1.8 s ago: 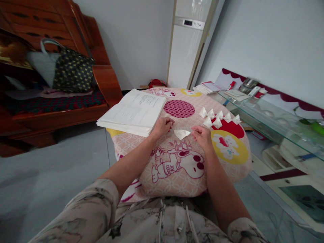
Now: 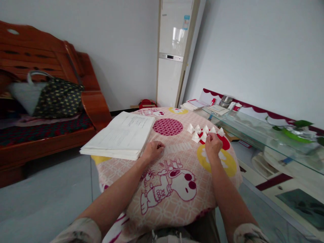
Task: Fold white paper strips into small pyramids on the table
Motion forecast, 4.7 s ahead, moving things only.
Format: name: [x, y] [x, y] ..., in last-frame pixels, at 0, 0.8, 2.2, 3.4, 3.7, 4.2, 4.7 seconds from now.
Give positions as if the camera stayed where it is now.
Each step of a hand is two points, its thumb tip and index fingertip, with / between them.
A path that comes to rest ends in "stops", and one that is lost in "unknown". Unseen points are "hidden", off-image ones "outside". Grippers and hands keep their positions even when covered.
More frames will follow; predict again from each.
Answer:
white printed paper sheet: hidden hidden hidden hidden hidden [144, 140] [164, 136]
left hand: [162, 148]/[164, 149] [145, 138]/[145, 136] [142, 144]/[142, 142] [145, 146]/[146, 141] [143, 145]/[145, 144] [141, 136]/[141, 138] [170, 151]/[169, 153]
right hand: [209, 136]/[206, 135] [177, 151]/[175, 153] [176, 151]/[175, 152] [177, 151]/[175, 153] [177, 151]/[176, 153] [177, 151]/[175, 153] [180, 149]/[178, 139]

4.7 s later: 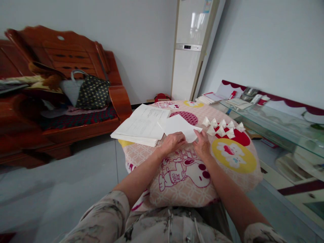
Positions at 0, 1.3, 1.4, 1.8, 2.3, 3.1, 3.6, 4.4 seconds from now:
white printed paper sheet: [179, 127] [187, 140] [189, 143] stops
right hand: [195, 141]/[193, 131] [201, 150]/[201, 149] [202, 151]/[201, 149] [202, 145]/[200, 145] [204, 143]/[205, 138] [203, 144]/[202, 144] stops

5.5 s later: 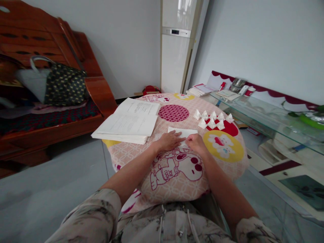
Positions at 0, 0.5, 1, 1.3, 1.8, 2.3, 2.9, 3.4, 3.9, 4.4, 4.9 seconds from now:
white printed paper sheet: [184, 136] [184, 136] [186, 139] [185, 136] [183, 137] [184, 136] [186, 139] [186, 137] [183, 137] [187, 132] [183, 129]
left hand: [179, 144]/[185, 139] [179, 145]/[184, 140] [180, 145]/[185, 139] [181, 147]/[185, 139] [172, 146]/[177, 136] [173, 141]/[180, 135] [181, 145]/[183, 136] [181, 144]/[184, 130] [179, 134]/[181, 133] [176, 129]/[181, 128] [171, 124]/[169, 128]
right hand: [188, 141]/[186, 143] [184, 147]/[184, 148] [200, 149]/[201, 150] [188, 145]/[188, 146] [185, 147]/[187, 147] [185, 146]/[187, 146] [201, 136]/[197, 134] [195, 137]/[194, 137] [187, 141]/[187, 138] [196, 134]/[195, 132] [192, 134]/[192, 136]

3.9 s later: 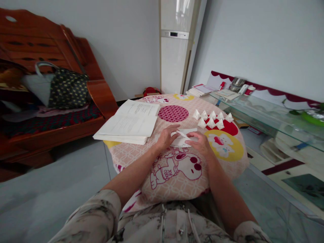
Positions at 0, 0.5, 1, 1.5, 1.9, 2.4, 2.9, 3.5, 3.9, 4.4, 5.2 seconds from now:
white printed paper sheet: [182, 137] [186, 132] [181, 129] [183, 134] [191, 161] [190, 162] [190, 161] [190, 162] [188, 160] [187, 143] [185, 146]
left hand: [179, 134]/[180, 133] [176, 129]/[180, 128] [170, 124]/[168, 128] [167, 117]/[165, 121] [181, 124]/[183, 128] [187, 130]/[182, 134] [188, 131]/[184, 134] [188, 130]/[183, 132] [184, 131]/[182, 135] [176, 121]/[171, 124] [177, 137]/[179, 131]
right hand: [186, 141]/[187, 137] [195, 134]/[194, 131] [191, 134]/[191, 136] [192, 127]/[191, 130] [186, 136]/[186, 137] [186, 136]/[187, 139] [186, 135]/[190, 140] [186, 134]/[190, 139] [189, 133]/[191, 137] [201, 129]/[201, 128] [197, 132]/[197, 135]

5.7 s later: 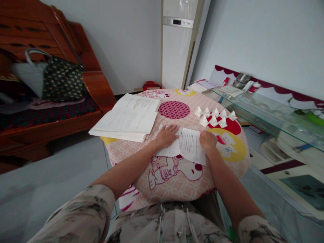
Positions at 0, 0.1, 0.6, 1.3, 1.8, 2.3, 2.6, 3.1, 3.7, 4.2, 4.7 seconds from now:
white printed paper sheet: [185, 144] [185, 144] [187, 144] [189, 144] [193, 145] [196, 145] [196, 145] [200, 145] [199, 146] [199, 147] [194, 133]
torn half of white printed paper: hidden hidden hidden hidden hidden [172, 144] [172, 144] [173, 144] [170, 143] [168, 138] [138, 120]
right hand: [203, 133]/[202, 136] [203, 132]/[203, 136] [203, 137]/[203, 139] [204, 141]/[205, 142] [207, 141]/[208, 144] [208, 141]/[209, 143] [209, 141]/[209, 143] [213, 142]/[212, 144] [211, 142]/[210, 146] [210, 142]/[208, 146] [202, 130]/[202, 131]

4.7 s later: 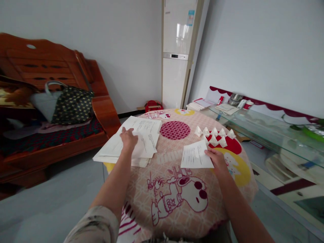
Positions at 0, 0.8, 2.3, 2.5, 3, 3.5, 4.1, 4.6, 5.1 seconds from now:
white printed paper sheet: [196, 155] [181, 143] [186, 152] [184, 149] [182, 151] stops
left hand: [136, 135]/[136, 129] [173, 140]/[175, 140] [181, 168]/[191, 151] [179, 161]/[186, 155] [180, 154]/[178, 161] [171, 151]/[172, 146] [171, 151]/[170, 142] stops
right hand: [204, 152]/[204, 153] [192, 142]/[191, 143] [190, 148]/[189, 147] [189, 149]/[189, 148] [190, 146]/[186, 150] [189, 153]/[188, 155] [191, 152]/[190, 147] [191, 152]/[189, 154] [191, 152]/[189, 154]

